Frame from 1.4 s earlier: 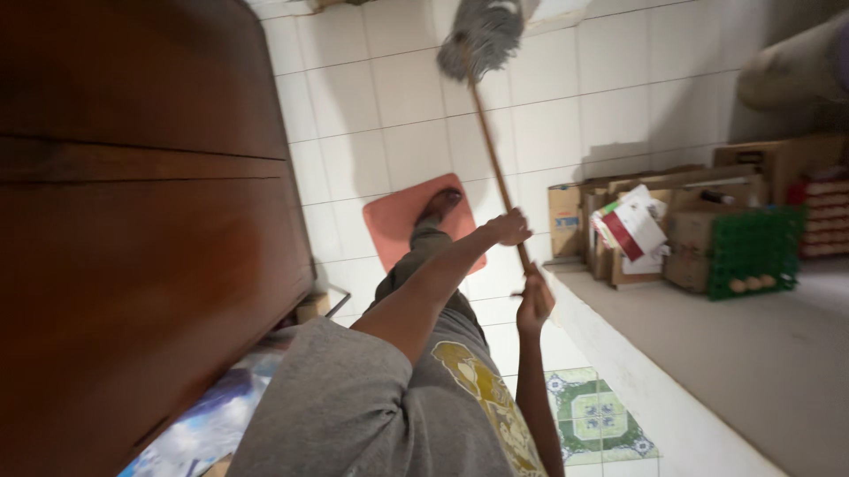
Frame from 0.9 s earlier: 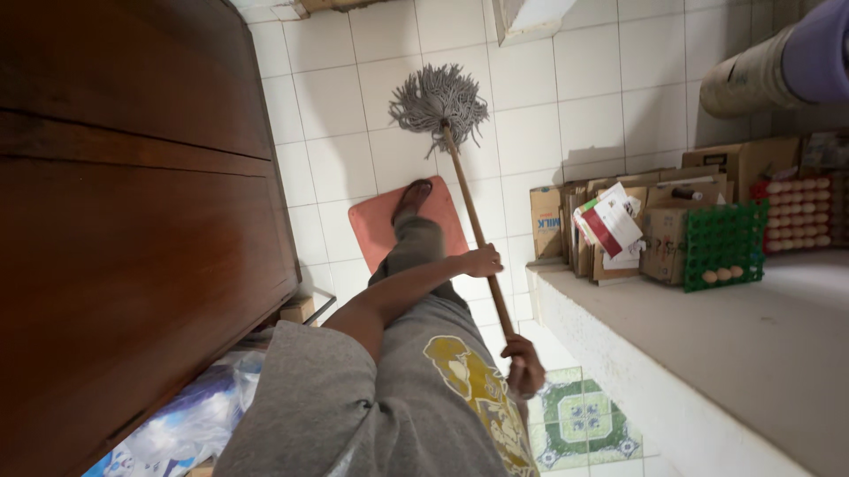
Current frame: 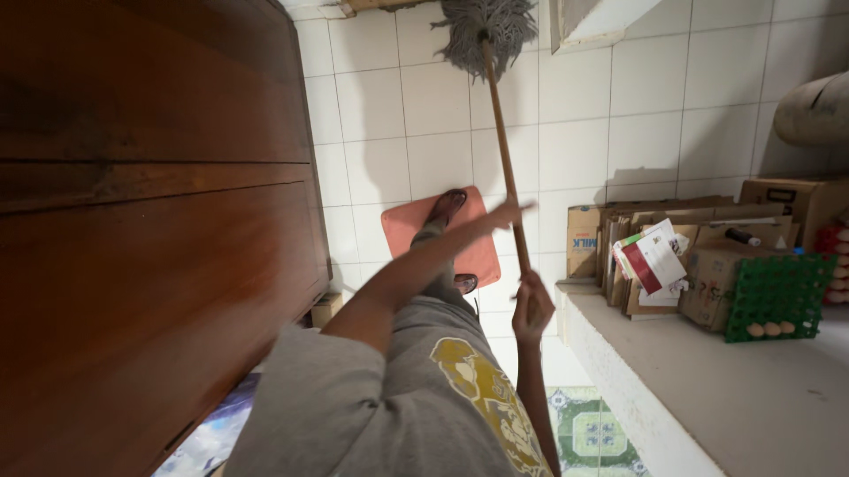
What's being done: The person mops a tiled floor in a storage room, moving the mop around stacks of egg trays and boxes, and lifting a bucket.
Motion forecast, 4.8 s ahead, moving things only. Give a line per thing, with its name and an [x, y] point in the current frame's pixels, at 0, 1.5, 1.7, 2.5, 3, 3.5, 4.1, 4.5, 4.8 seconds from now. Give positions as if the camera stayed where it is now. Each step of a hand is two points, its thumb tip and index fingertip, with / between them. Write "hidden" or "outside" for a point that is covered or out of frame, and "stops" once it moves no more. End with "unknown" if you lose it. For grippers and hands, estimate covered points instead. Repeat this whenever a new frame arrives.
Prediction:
grey string mop with wooden handle: [503, 139] [550, 233] [569, 214] [596, 216] [575, 285] [526, 189] [482, 182] [476, 192] [438, 140]
left hand: [539, 211]/[525, 199] [550, 319]/[536, 285] [565, 282]/[561, 273] [573, 300]/[573, 273] [601, 335]/[581, 334] [538, 255]/[549, 250] [532, 253]/[523, 252] [519, 239]/[517, 240] [494, 202]/[485, 207]
right hand: [525, 285]/[519, 283] [544, 385]/[530, 395] [537, 332]/[533, 336] [517, 350]/[519, 355] outside [562, 364]/[553, 347] [549, 340]/[545, 326] [561, 338]/[546, 333] [511, 256]/[504, 248]

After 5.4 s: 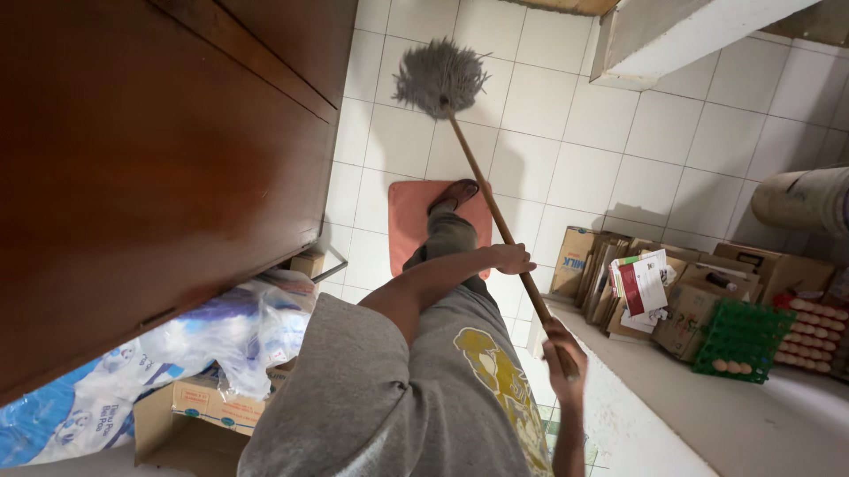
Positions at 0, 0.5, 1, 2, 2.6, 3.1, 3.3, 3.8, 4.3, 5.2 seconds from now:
grey string mop with wooden handle: [488, 196] [481, 211] [477, 174] [412, 117] [403, 132] [404, 85] [406, 112] [430, 188] [448, 145] [444, 88]
left hand: [535, 263]/[524, 264] [523, 249]/[503, 263] [531, 218]/[510, 231] [457, 176]/[452, 180] [440, 176]/[437, 158] [453, 147]/[447, 147] [452, 168]/[443, 171] [478, 231]/[472, 239] [484, 191]/[489, 176] [465, 170]/[457, 180]
right hand: [548, 342]/[545, 340] [606, 397]/[561, 371] [582, 298]/[566, 296] [484, 243]/[484, 233] [477, 254]/[467, 247] [468, 176]/[458, 176] [483, 219]/[475, 216] [548, 273]/[533, 283] [502, 255]/[501, 264] [457, 202]/[457, 203]

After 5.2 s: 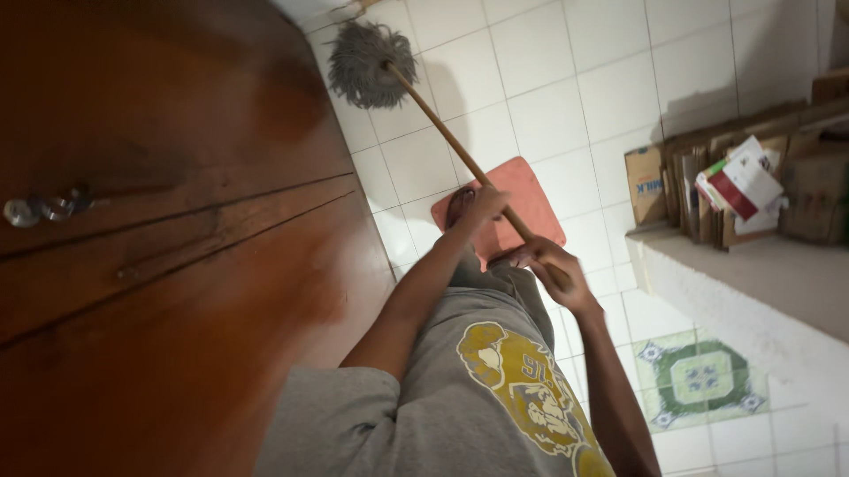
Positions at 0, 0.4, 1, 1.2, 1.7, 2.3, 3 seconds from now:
grey string mop with wooden handle: [454, 143] [564, 192] [639, 237] [638, 249] [578, 214] [475, 214] [494, 303]
left hand: [507, 193]/[503, 205] [592, 262]/[581, 273] [637, 283]/[628, 281] [657, 280]/[636, 279] [619, 238]/[606, 241] [500, 206]/[499, 202] [495, 257]/[500, 259]
right hand: [530, 265]/[530, 266] [606, 349]/[606, 353] [669, 357]/[659, 353] [747, 392]/[707, 388] [744, 325]/[727, 331] [600, 246]/[584, 263] [566, 280]/[569, 292]

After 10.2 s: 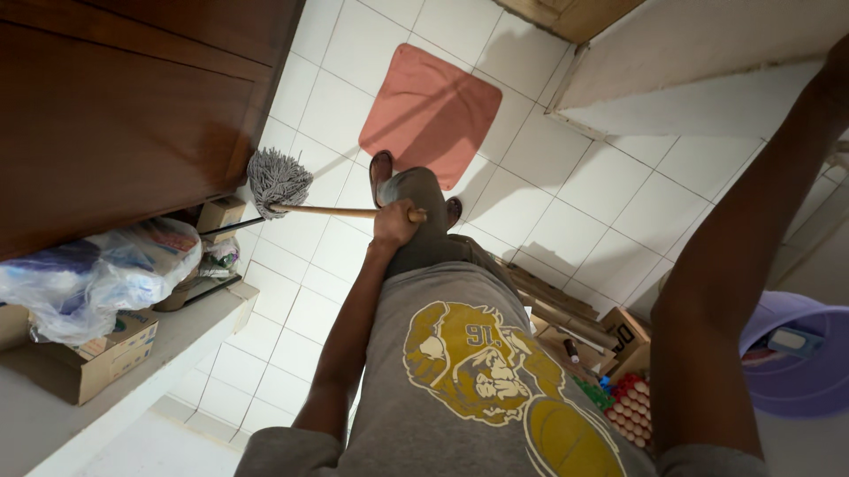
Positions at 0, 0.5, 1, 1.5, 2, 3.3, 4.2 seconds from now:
grey string mop with wooden handle: [325, 211] [322, 221] [304, 224] [264, 248] [241, 286] [222, 335] [278, 380]
left hand: [425, 210]/[413, 212] [420, 219]/[407, 221] [387, 220]/[378, 223] [330, 244]/[326, 243] [300, 286]/[301, 286] [258, 365]/[268, 357] [292, 379]/[304, 378]

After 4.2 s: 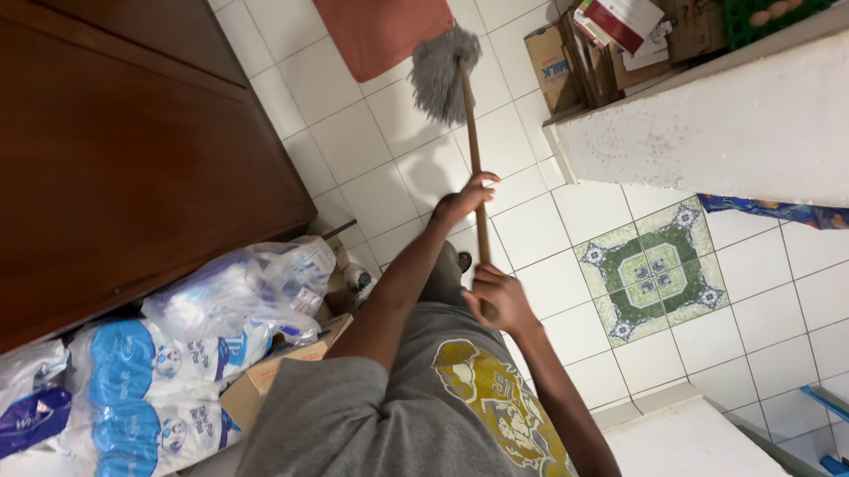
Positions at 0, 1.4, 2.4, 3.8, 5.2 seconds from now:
grey string mop with wooden handle: [474, 152] [528, 119] [509, 84] [363, 180] [450, 277]
left hand: [493, 194]/[501, 178] [562, 188]/[553, 192] [564, 178]/[557, 164] [406, 182]/[398, 201] [517, 278]/[508, 273]
right hand: [465, 291]/[479, 300] [588, 257]/[579, 248] [550, 218]/[548, 222] [451, 270]/[444, 273] [598, 356]/[593, 357]

